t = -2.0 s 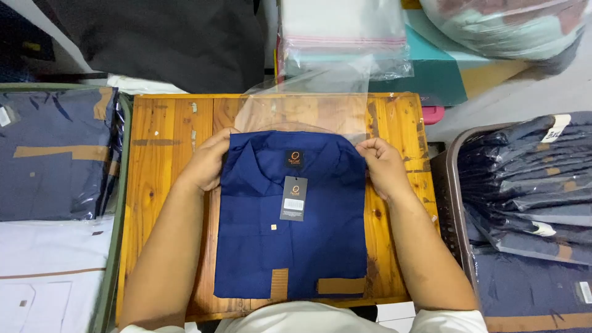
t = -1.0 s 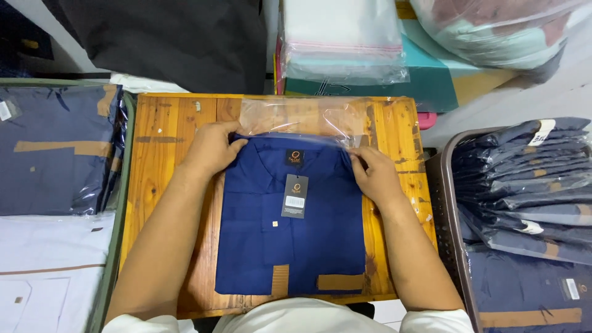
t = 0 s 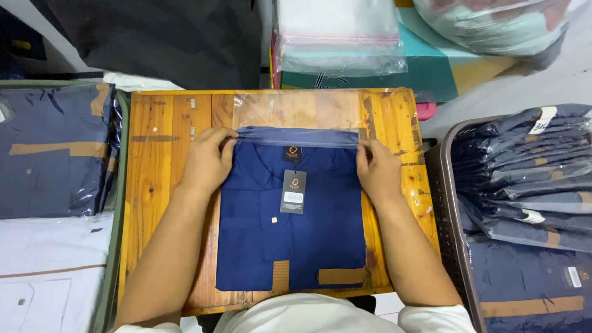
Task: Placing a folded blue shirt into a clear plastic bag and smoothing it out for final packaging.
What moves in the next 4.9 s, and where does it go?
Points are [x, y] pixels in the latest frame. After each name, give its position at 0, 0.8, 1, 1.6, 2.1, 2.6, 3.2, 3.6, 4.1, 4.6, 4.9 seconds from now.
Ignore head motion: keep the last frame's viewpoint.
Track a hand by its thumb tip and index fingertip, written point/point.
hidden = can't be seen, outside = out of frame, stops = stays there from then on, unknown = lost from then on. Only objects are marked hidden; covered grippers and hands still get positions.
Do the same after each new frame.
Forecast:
left hand: [232, 141]/[238, 136] [237, 137]/[241, 132] [237, 142]/[237, 132] [232, 143]/[235, 131] [228, 146]/[233, 139] [230, 147]/[232, 143] [232, 146]/[230, 139] [239, 138]/[220, 125] [238, 136]/[218, 110] [232, 141]/[232, 134] [226, 146]/[229, 139]
right hand: [361, 147]/[361, 144] [363, 143]/[364, 138] [355, 150]/[365, 135] [354, 147]/[356, 141] [355, 153]/[353, 145] [356, 161]/[352, 155] [359, 159]/[360, 157] [353, 159]/[351, 158] stops

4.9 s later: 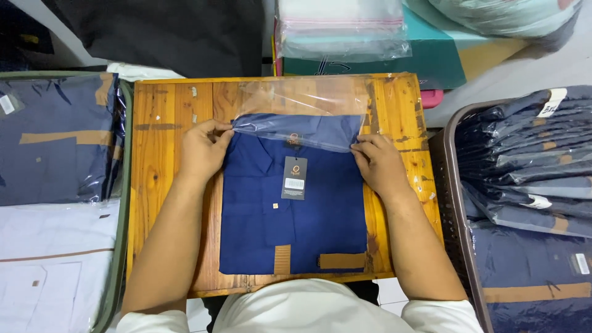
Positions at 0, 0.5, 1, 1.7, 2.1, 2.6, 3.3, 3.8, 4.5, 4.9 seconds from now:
left hand: [228, 133]/[231, 126] [229, 134]/[227, 111] [241, 119]/[239, 112] [237, 132]/[236, 125] [238, 122]/[230, 119] [240, 119]/[228, 109] [246, 119]/[236, 109] [264, 125]/[240, 114] [261, 132]/[243, 121] [260, 145]/[254, 123]
right hand: [354, 148]/[351, 147] [349, 146]/[349, 144] [347, 149]/[346, 148] [359, 148]/[356, 147] [355, 149]/[352, 148] [352, 148]/[352, 147] [352, 150]/[352, 149] [272, 145]/[266, 106] [267, 134]/[266, 133] [274, 143]/[269, 139]

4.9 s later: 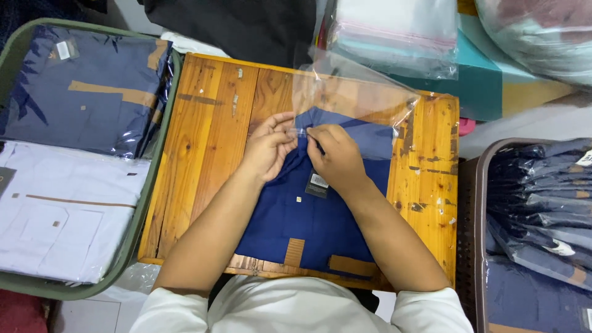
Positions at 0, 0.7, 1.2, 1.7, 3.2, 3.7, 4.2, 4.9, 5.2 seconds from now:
clear plastic bag: [350, 109] [348, 111] [344, 106] [345, 106] [329, 117] [328, 116] [328, 118] [318, 122] [316, 122]
left hand: [294, 136]/[293, 113] [282, 120]/[291, 114] [287, 132]/[281, 110] [278, 126]/[276, 123] [273, 131]/[272, 127] [273, 144]/[273, 127] [270, 138]/[265, 117] [257, 132]/[261, 133] [262, 144]/[264, 133]
right hand: [311, 135]/[308, 130] [297, 139]/[299, 140] [294, 129]/[295, 131] [312, 134]/[318, 122] [372, 143]/[391, 118] [372, 141]/[375, 131] [372, 152]/[377, 137] [359, 156]/[364, 135] [352, 153]/[356, 151]

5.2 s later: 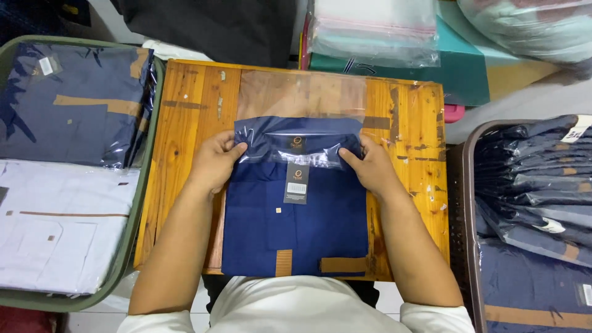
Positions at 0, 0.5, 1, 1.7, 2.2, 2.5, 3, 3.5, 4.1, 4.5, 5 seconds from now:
folded blue shirt: [296, 196] [295, 196] [296, 197] [296, 196] [295, 198] [295, 201] [297, 200] [300, 197] [299, 201] [297, 203] [298, 178]
clear plastic bag: [300, 119] [294, 118] [296, 120] [294, 120] [292, 119] [292, 118] [297, 127] [301, 133] [301, 139] [298, 152] [299, 135]
left hand: [249, 144]/[250, 134] [242, 153]/[247, 139] [244, 141]/[250, 135] [243, 135]/[248, 137] [243, 153]/[248, 146] [241, 160]/[248, 160] [238, 164]/[243, 157] [235, 161]/[255, 154] [243, 193]/[244, 175] [236, 219]/[241, 198] [238, 184]/[232, 175]
right hand: [338, 147]/[342, 144] [347, 175]/[368, 130] [359, 163]/[365, 166] [355, 133]/[367, 128] [349, 148]/[355, 148] [348, 157]/[355, 157] [355, 161]/[352, 154] [348, 163]/[348, 148] [340, 184]/[348, 171] [345, 209]/[352, 192] [350, 178]/[351, 171]

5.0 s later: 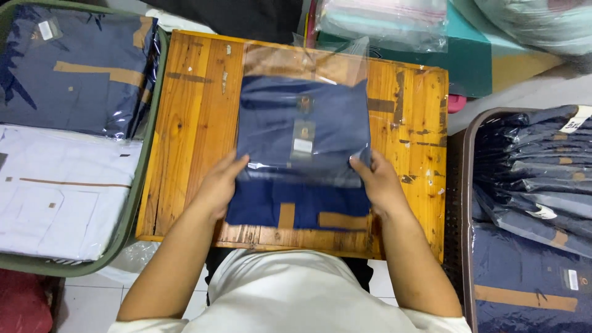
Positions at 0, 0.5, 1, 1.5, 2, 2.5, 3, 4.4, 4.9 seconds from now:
folded blue shirt: [301, 155] [296, 162] [292, 174] [299, 127] [298, 124] [295, 114] [298, 109] [298, 114] [307, 112]
clear plastic bag: [304, 113] [294, 119] [290, 127] [300, 95] [300, 94] [297, 86] [298, 79] [297, 75] [307, 66]
left hand: [241, 158]/[235, 151] [245, 180]/[227, 148] [245, 217]/[224, 171] [249, 145]/[234, 115] [242, 175]/[235, 165] [240, 150]/[218, 123] [239, 133]/[235, 122] [219, 92]/[236, 82] [225, 101]/[225, 64]
right hand: [353, 157]/[353, 152] [344, 181]/[371, 146] [343, 211]/[356, 184] [353, 145]/[358, 145] [349, 174]/[358, 172] [351, 156]/[376, 134] [361, 137]/[359, 128] [371, 105]/[376, 88] [407, 110]/[397, 78]

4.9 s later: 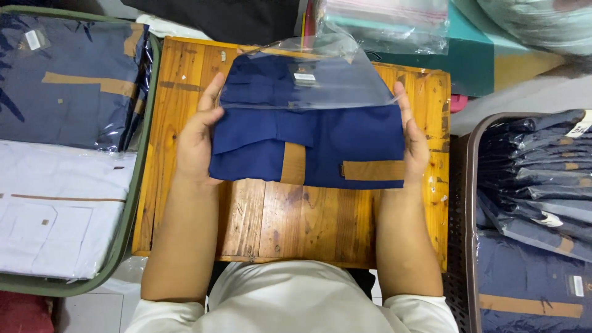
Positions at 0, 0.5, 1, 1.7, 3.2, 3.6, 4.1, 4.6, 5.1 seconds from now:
folded blue shirt: [306, 123] [298, 132] [301, 123] [305, 124] [310, 120] [317, 119] [301, 147] [289, 149] [285, 146]
clear plastic bag: [305, 76] [299, 100] [301, 95] [305, 98] [310, 98] [315, 97] [296, 113] [283, 114] [279, 114]
left hand: [220, 115]/[220, 75] [249, 139]/[223, 112] [263, 137]/[255, 140] [301, 146]/[312, 138] [274, 118]/[270, 111] [284, 127]/[290, 107] [284, 129]/[288, 113] [255, 157]/[258, 143] [255, 165]/[257, 155]
right hand: [410, 120]/[399, 85] [351, 144]/[360, 129] [358, 132]/[372, 125] [295, 168]/[300, 136] [309, 116]/[336, 85] [309, 116]/[320, 81] [280, 134]/[287, 108] [263, 157]/[276, 118] [296, 195]/[282, 176]

